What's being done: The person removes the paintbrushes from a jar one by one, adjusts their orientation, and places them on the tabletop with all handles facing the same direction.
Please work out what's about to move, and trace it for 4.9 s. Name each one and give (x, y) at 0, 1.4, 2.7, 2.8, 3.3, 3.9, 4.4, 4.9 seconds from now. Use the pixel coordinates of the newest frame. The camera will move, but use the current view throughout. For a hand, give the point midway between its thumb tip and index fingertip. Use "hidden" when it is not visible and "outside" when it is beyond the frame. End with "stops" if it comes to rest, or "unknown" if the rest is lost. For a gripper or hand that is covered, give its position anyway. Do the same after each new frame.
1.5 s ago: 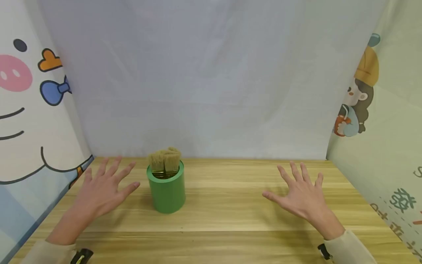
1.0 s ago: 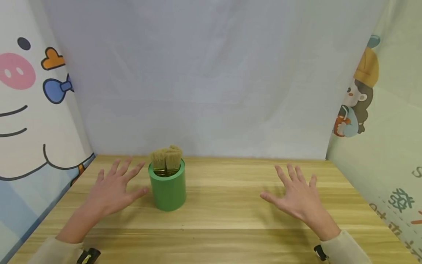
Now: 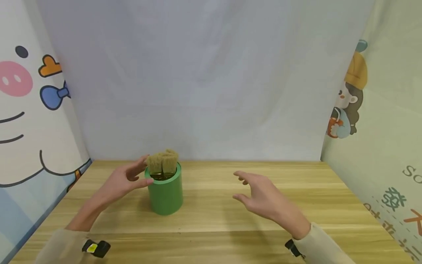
yellow-handled paintbrush: (169, 170) (169, 170) (167, 171) (167, 171) (166, 169) (171, 148) (198, 146) (212, 183)
right hand: (228, 182) (172, 163) (169, 159) (168, 159) (167, 156) (174, 129) (200, 124) (212, 159)

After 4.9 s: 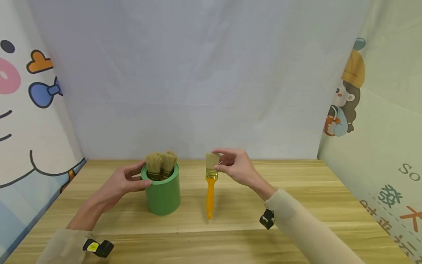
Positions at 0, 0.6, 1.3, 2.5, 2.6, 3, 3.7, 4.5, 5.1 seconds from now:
yellow-handled paintbrush: (211, 183) (208, 198) (205, 208) stops
right hand: (210, 158) (208, 173) (204, 183) (203, 185) (203, 185) (203, 185) (207, 180) (196, 173) (176, 167)

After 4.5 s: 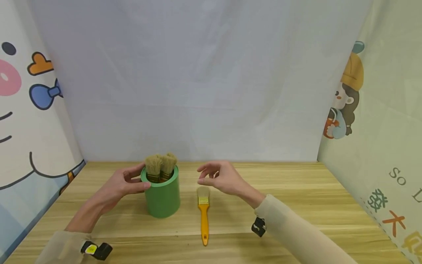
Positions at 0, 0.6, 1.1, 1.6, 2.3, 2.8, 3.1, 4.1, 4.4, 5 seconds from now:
yellow-handled paintbrush: (166, 170) (166, 170) (166, 170) (164, 170) (167, 170) (167, 170) (167, 171) (169, 166) (168, 160) (178, 142)
right hand: (196, 175) (176, 169) (171, 164) (168, 163) (168, 160) (169, 161) (169, 159) (169, 148) (171, 137) (182, 117)

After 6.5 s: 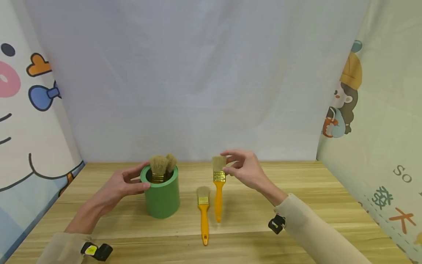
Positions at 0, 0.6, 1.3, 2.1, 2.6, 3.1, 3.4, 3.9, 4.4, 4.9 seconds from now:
yellow-handled paintbrush: (219, 187) (224, 204) (223, 210) stops
right hand: (218, 161) (222, 175) (221, 183) (220, 187) (219, 187) (220, 188) (220, 188) (220, 188) (220, 187) (219, 179)

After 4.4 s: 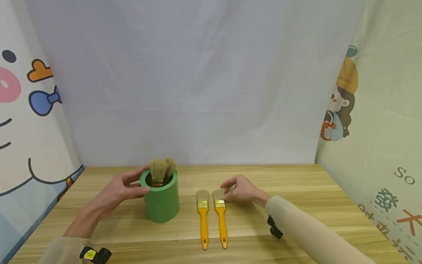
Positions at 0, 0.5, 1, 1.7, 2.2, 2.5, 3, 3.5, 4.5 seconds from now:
right hand: (219, 190) (217, 182) (202, 178) (172, 173) (163, 169) (160, 169) (156, 168) (159, 168) (163, 163)

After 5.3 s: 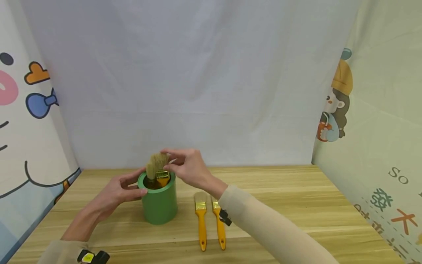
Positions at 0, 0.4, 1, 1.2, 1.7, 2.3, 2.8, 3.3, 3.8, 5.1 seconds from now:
yellow-handled paintbrush: (162, 175) (163, 167) (168, 150) (174, 149) (193, 164) (214, 182) (225, 191) (236, 204) (238, 212) (237, 215)
right hand: (163, 158) (164, 148) (172, 128) (178, 127) (196, 140) (215, 156) (224, 165) (233, 175) (234, 183) (232, 190)

